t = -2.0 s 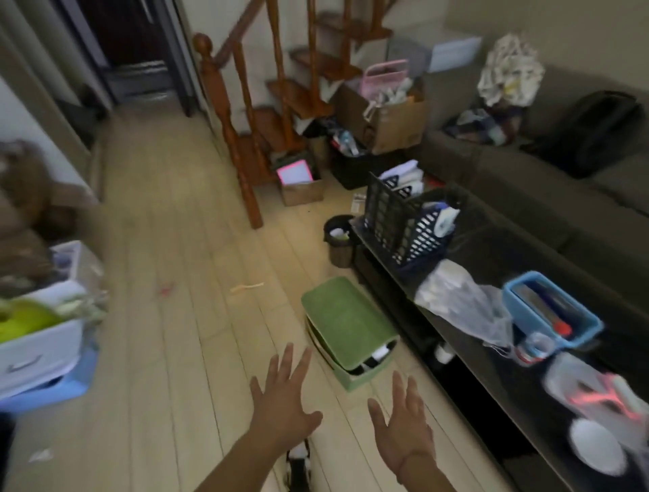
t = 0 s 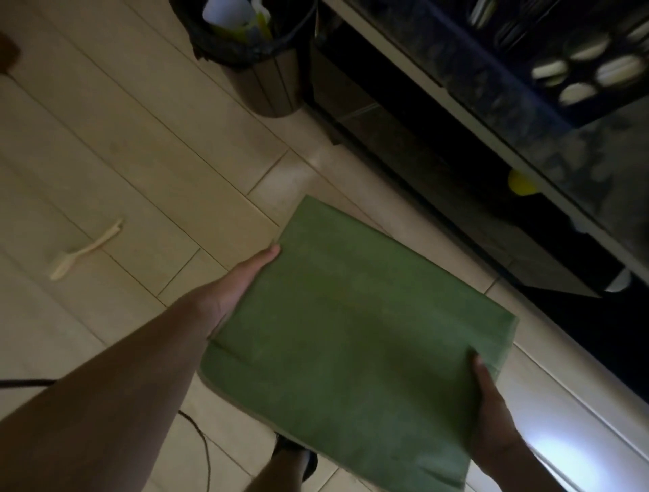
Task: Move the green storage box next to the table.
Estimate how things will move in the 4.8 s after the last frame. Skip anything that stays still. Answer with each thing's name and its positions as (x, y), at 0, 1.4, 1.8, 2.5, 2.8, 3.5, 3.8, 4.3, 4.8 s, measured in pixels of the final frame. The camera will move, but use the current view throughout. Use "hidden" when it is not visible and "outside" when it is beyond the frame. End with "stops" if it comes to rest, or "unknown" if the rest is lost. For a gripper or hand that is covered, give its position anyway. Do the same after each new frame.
green fabric storage box: (360, 345) hidden hidden hidden hidden hidden hidden outside outside

